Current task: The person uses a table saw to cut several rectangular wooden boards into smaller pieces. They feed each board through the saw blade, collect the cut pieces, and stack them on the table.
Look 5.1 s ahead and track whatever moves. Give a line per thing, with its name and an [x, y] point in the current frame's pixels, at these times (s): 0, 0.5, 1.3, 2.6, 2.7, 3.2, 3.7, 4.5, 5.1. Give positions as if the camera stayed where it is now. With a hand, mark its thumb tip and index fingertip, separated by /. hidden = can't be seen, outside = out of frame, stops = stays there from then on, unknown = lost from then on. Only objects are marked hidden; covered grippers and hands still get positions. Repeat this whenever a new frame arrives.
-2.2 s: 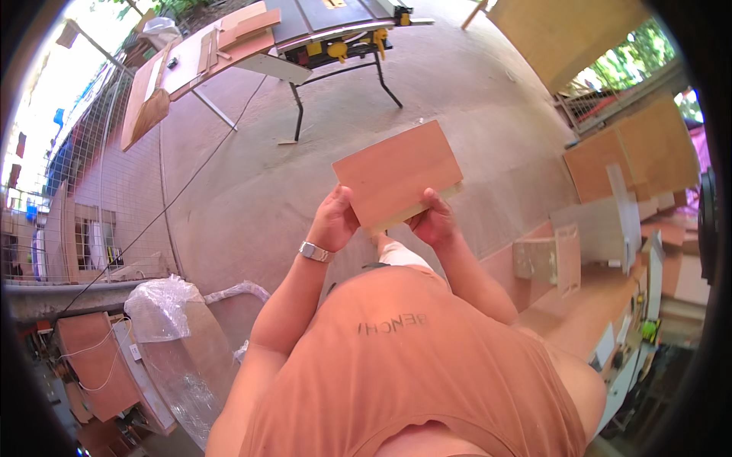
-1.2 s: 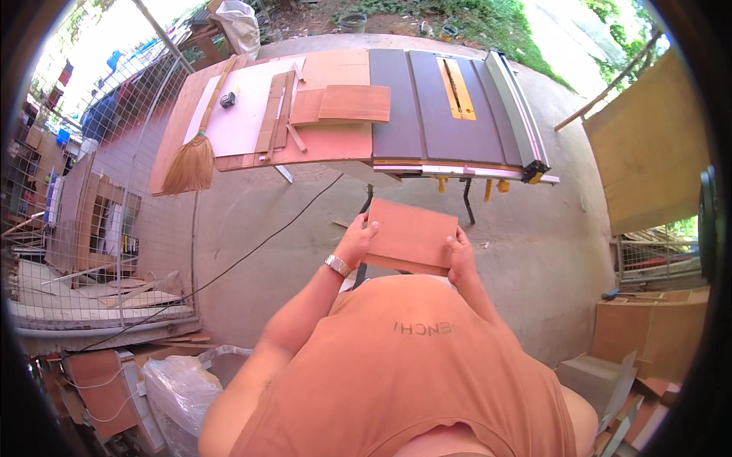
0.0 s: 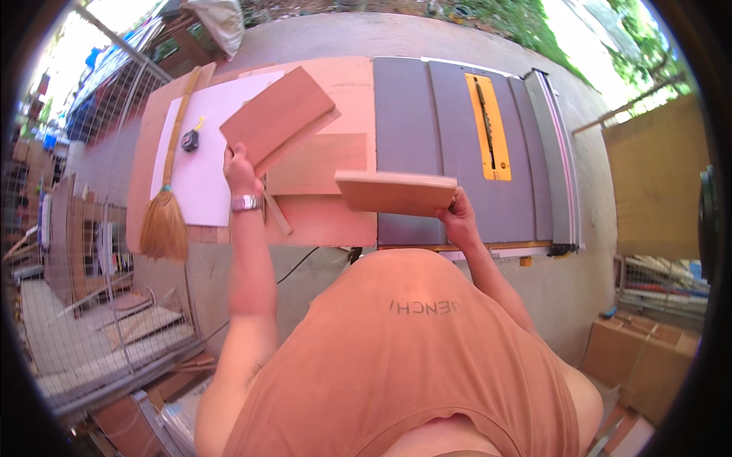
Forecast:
plywood board with thin offset layer: [280, 119] [360, 107] stops
thick rectangular plywood board: [396, 192] [406, 212] [229, 196] [204, 202] stops
plywood board with protruding thin edge: [319, 165] [319, 165] [316, 166] [371, 204] [374, 208] [409, 208] [435, 212] [435, 210] [438, 195]
left hand: [240, 142]/[235, 132] [319, 98]/[311, 96] [198, 206]/[201, 207] [326, 215]/[328, 202] [329, 222]/[334, 209] [355, 243]/[358, 220] [401, 234]/[389, 201] [380, 281]/[372, 273] [419, 239]/[412, 230]
right hand: [435, 208]/[440, 196] [440, 227]/[443, 218] [358, 178]/[376, 167] [439, 210]/[433, 188] [438, 225]/[436, 201] [455, 216]/[451, 210] [485, 232]/[492, 227] [417, 215]/[420, 179] [438, 198]/[438, 164]

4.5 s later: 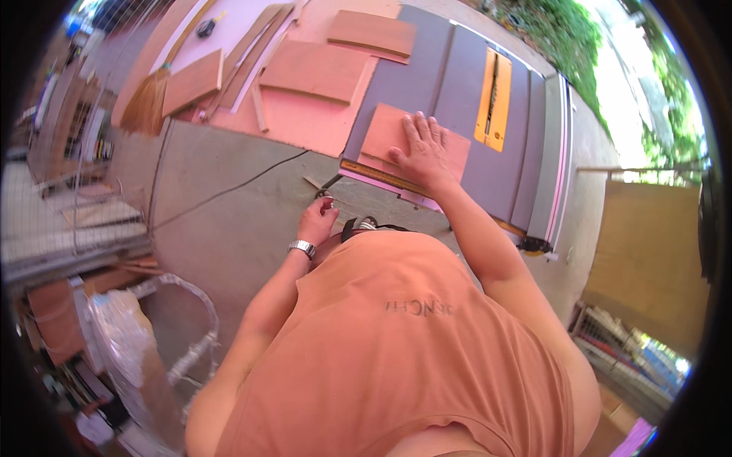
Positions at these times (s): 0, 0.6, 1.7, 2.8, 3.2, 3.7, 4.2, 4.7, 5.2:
plywood board with protruding thin edge: [414, 146] [433, 132] [416, 151] [408, 153] [402, 157] [426, 185] [480, 189] stops
left hand: [336, 211]/[330, 201] [390, 186]/[386, 177] [408, 192]/[403, 171] [367, 175]/[378, 129] [359, 140]/[361, 103] [380, 158]/[382, 150] [450, 166]/[457, 163] [440, 175]/[448, 175] [431, 162]/[440, 175]
right hand: [394, 150]/[409, 116] [421, 141]/[431, 110] [407, 161]/[424, 126] [377, 173]/[381, 161] [422, 213]/[415, 215] [451, 205]/[454, 200] [509, 176]/[509, 164] [463, 201]/[488, 178] [445, 217]/[456, 190]

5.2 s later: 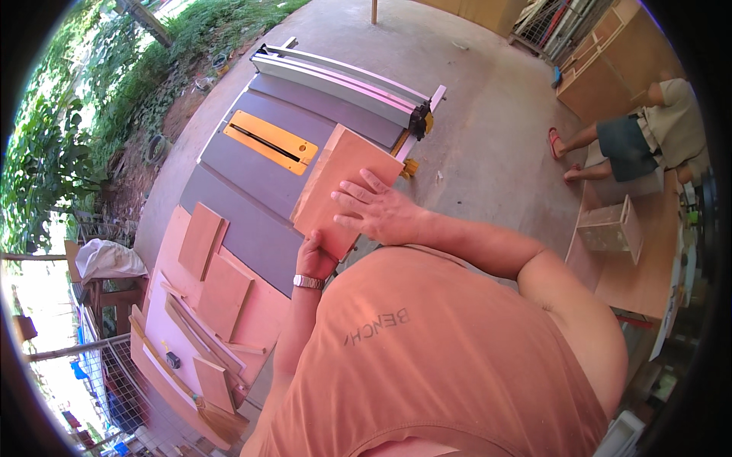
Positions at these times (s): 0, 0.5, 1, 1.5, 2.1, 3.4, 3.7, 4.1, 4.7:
plywood board with protruding thin edge: [347, 190] [355, 193] [352, 188] [346, 196] [371, 162] [393, 155] [356, 218] [353, 217] [362, 221]
left hand: [314, 228]/[330, 216] [323, 227]/[336, 216] [329, 217]/[337, 206] [321, 202]/[327, 195] [328, 203]/[356, 187] [355, 196]/[350, 179] [362, 215]/[348, 190] [356, 212]/[353, 193] [323, 203]/[339, 188]
right hand: [364, 230]/[339, 217] [374, 223]/[342, 208] [383, 215]/[334, 195] [363, 209]/[327, 191] [397, 151]/[379, 144] [419, 172]/[396, 144] [366, 226]/[345, 208] [363, 224]/[343, 208] [370, 231]/[348, 212]

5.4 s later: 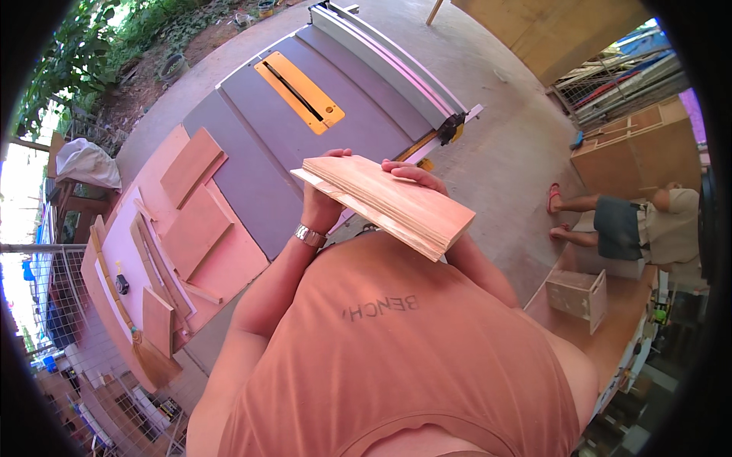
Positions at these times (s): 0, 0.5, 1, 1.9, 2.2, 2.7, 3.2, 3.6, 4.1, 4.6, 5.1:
plywood board with protruding thin edge: [385, 203] [399, 193] [390, 160] [386, 141] [379, 133] [373, 126] [365, 116] [364, 113] stops
left hand: [350, 172]/[343, 152] [351, 173]/[349, 157] [355, 191]/[354, 196] [370, 188]/[354, 167] [361, 178]/[350, 164] [321, 172]/[310, 160] [209, 228]/[189, 220] [212, 223]/[191, 216] stops
right hand: [402, 200]/[393, 176] [422, 183]/[412, 173] [405, 173]/[402, 174] [389, 157]/[384, 139] [378, 145]/[373, 126] [372, 133]/[359, 115] [367, 121]/[353, 103] [367, 116]/[354, 100] [366, 118]/[351, 103] [371, 117]/[355, 101] [366, 113]/[352, 97]

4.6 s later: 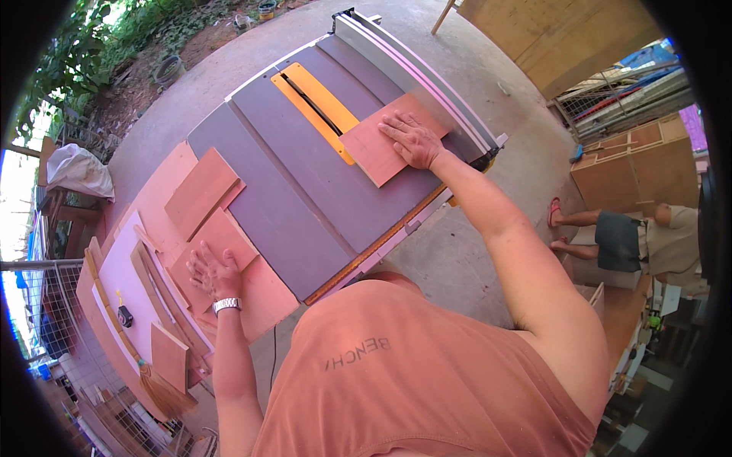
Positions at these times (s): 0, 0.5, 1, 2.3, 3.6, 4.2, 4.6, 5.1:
plywood board with protruding thin edge: [392, 138] [387, 134] [379, 125] [373, 119] hidden [368, 112] stops
right hand: [399, 143]/[383, 125] [393, 138]/[379, 120] [386, 127]/[371, 109] [379, 121]/[365, 104] unknown

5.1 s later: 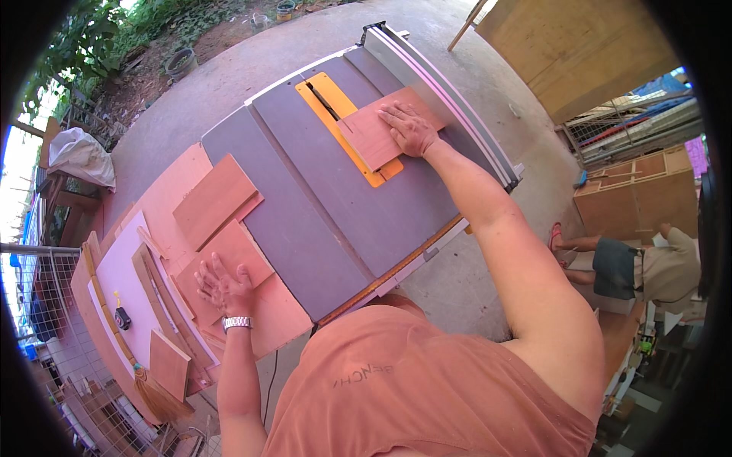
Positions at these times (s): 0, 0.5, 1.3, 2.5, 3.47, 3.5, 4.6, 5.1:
plywood board with protruding thin edge: [389, 128] [386, 125] [384, 122] [383, 112] [378, 120] [377, 119] [381, 112] hidden
wide plain plywood board: [223, 271] [223, 271] [223, 271] [252, 277] [324, 199] [324, 195] hidden hidden
right hand: [393, 131]/[382, 113] [390, 127]/[379, 109] [387, 124]/[376, 106] [389, 112]/[375, 96] [382, 121]/[370, 105] stops

